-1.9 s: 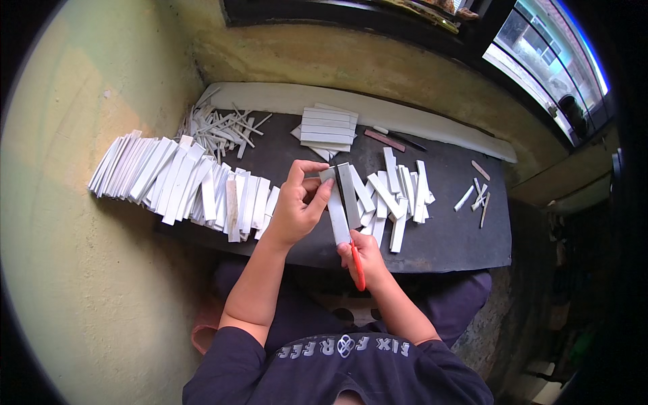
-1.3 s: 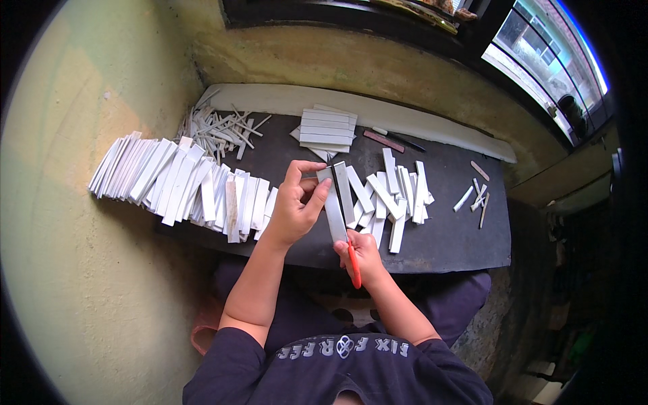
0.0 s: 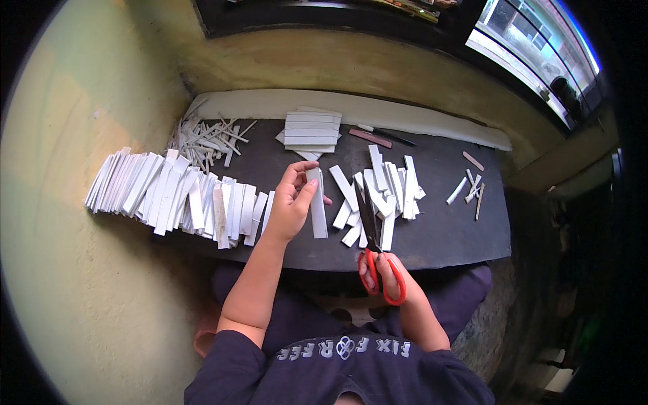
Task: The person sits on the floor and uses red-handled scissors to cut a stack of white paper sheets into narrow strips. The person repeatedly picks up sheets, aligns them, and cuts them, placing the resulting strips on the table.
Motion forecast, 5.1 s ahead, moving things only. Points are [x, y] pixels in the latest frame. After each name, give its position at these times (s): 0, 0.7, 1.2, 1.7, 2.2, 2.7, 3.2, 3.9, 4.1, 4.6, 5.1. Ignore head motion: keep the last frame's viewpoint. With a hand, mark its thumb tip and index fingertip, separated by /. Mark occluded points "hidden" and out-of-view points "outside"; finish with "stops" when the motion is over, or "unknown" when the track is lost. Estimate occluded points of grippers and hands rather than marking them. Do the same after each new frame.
red-handled scissors: [373, 248] [418, 219] [430, 209] [429, 208] [429, 207] [428, 206] [429, 207] [432, 210] [426, 212] [439, 245] [458, 238]
narrow white paper strip: [317, 205] [318, 221] [336, 247] [381, 228] [381, 228] [381, 228] [381, 228] [381, 228] [381, 228] hidden hidden
narrow white paper strip: hidden [333, 198] [341, 236] [341, 236] [333, 242] [372, 235] [386, 207] [377, 205] stops
lined white paper sheet: [311, 129] [311, 129] [311, 129] [311, 129] [311, 129] [311, 129] [311, 129] [312, 123] [341, 128] [421, 166] [460, 181]
left hand: [314, 182]/[316, 166] [309, 208]/[304, 194] [331, 235]/[327, 223] [348, 205]/[347, 191] [311, 240]/[317, 228] [351, 230]/[352, 214] [379, 181]/[370, 171] [304, 136]/[284, 132] [328, 136]/[314, 127] [396, 163]/[387, 141] [463, 215]/[457, 199]
right hand: [377, 254]/[365, 274] [415, 226]/[408, 244] [439, 209]/[416, 232] [435, 208]/[416, 231] [433, 208]/[414, 230] [431, 208]/[413, 230] [431, 210]/[413, 232] [435, 213]/[415, 232] [430, 214]/[409, 234] [433, 271]/[425, 253] [450, 260]/[446, 248]

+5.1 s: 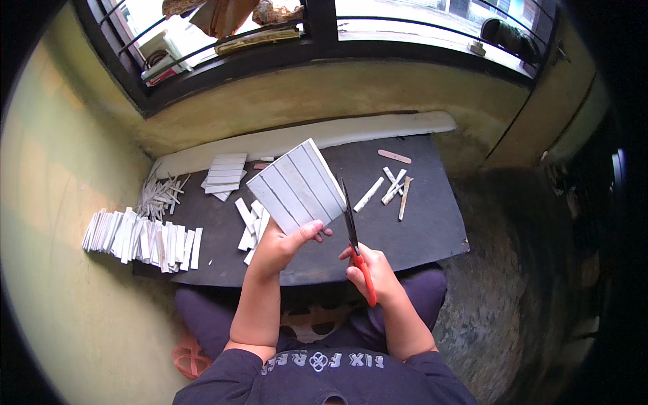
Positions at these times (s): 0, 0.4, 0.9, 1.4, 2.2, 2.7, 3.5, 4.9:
lined white paper sheet: [298, 189] [315, 173] [308, 177] [295, 171] [321, 181] [323, 184] [315, 183] [299, 191]
left hand: [317, 222]/[317, 206] [318, 213]/[318, 201] [325, 200]/[325, 193] [313, 193]/[309, 182] [340, 207]/[335, 193] [341, 206]/[342, 195] [335, 203]/[336, 194] [301, 194]/[298, 180]
right hand: [340, 271]/[347, 259] [345, 260]/[351, 253] [338, 258]/[357, 254] [338, 260]/[353, 253] [350, 266]/[350, 244] [352, 264]/[351, 244] [343, 258]/[350, 248] [336, 261]/[351, 263]

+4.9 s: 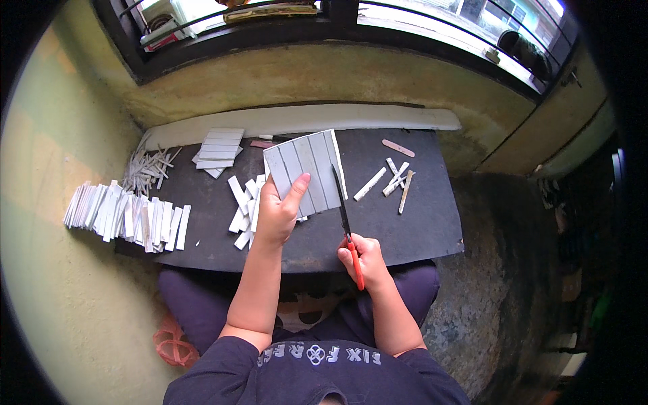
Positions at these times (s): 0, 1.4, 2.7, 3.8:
red-handled scissors: [348, 233] [356, 225] [364, 233] [365, 227]
lined white paper sheet: [305, 174] [324, 189] [335, 206] [338, 198]
left hand: [306, 177]/[302, 162] [325, 192]/[325, 178] [337, 207]/[336, 194] [341, 199]/[339, 187]
right hand: [334, 251]/[347, 253] [337, 243]/[352, 246] [350, 246]/[355, 250] [352, 234]/[352, 247]

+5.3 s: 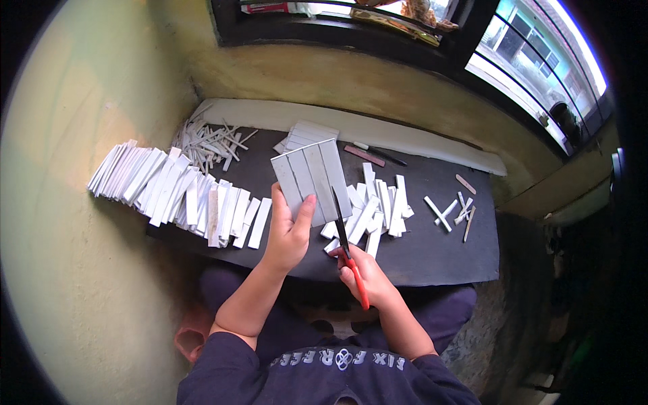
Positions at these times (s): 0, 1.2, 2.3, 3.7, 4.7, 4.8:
red-handled scissors: [345, 250] [338, 249] [333, 243] [326, 238] [335, 239] [334, 238]
lined white paper sheet: [312, 184] [298, 183] hidden [282, 181] [303, 205] [302, 204]
right hand: [334, 271]/[336, 256] [326, 271]/[325, 255] [317, 264]/[330, 260] [312, 255]/[336, 262] [321, 253]/[332, 260] [321, 252]/[332, 260]

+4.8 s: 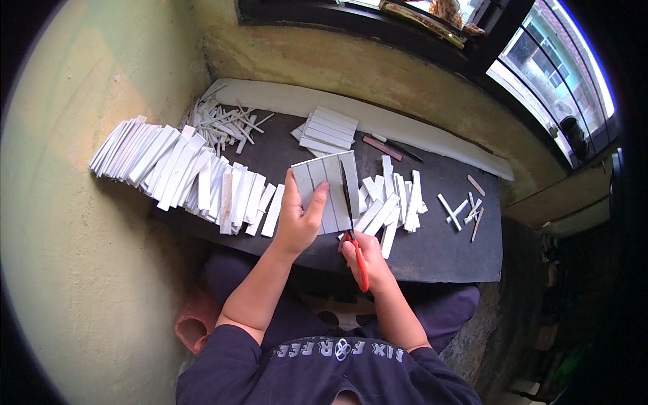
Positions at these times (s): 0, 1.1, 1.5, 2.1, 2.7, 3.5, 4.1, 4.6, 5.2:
red-handled scissors: [351, 230] [346, 226] [356, 225] [353, 224] [350, 224] [349, 224] [374, 209] [352, 183] [374, 210]
lined white paper sheet: [326, 193] [320, 191] [330, 200] [328, 198] [326, 197] [325, 196] [307, 175] stops
left hand: [325, 186]/[317, 168] [320, 182]/[313, 166] [330, 189]/[325, 172] [328, 187]/[324, 172] [328, 187]/[324, 171] [330, 190]/[324, 172] [305, 184]/[294, 160] [302, 181]/[293, 158] [303, 179]/[292, 155]
right hand: [339, 243]/[348, 252] [332, 239]/[348, 252] [344, 237]/[346, 247] [340, 236]/[346, 246] [336, 234]/[344, 249] [336, 233]/[344, 249] [354, 222]/[366, 227] [355, 203]/[369, 200] [360, 221]/[364, 227]

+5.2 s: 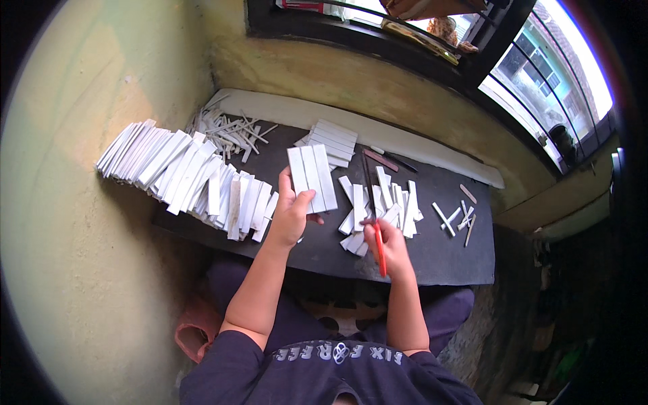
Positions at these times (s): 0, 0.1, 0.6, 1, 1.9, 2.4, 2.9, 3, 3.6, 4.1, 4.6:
red-handled scissors: [375, 218] [355, 240] [341, 248] [341, 243] [337, 238] [336, 237] [335, 236] [335, 235] [344, 257] [349, 255] [345, 250]
lined white paper sheet: [313, 179] [297, 171] [308, 174] [314, 178] [306, 175] [305, 175] [303, 174] [303, 174] [311, 207] [322, 209] [319, 205]
left hand: [310, 188]/[299, 165] [298, 182]/[285, 161] [309, 189]/[298, 166] [314, 192]/[301, 166] [304, 187]/[296, 167] [304, 187]/[292, 165] [302, 187]/[293, 164] [302, 187]/[293, 165] [299, 191]/[298, 179] [312, 195]/[311, 186] [309, 189]/[310, 180]
right hand: [362, 228]/[365, 233] [346, 253]/[348, 253] [333, 261]/[330, 245] [330, 259]/[331, 247] [324, 252]/[331, 252] [322, 251]/[340, 257] [320, 250]/[342, 256] [320, 250]/[342, 256] [334, 279]/[345, 272] [336, 272]/[344, 263] [334, 264]/[346, 265]

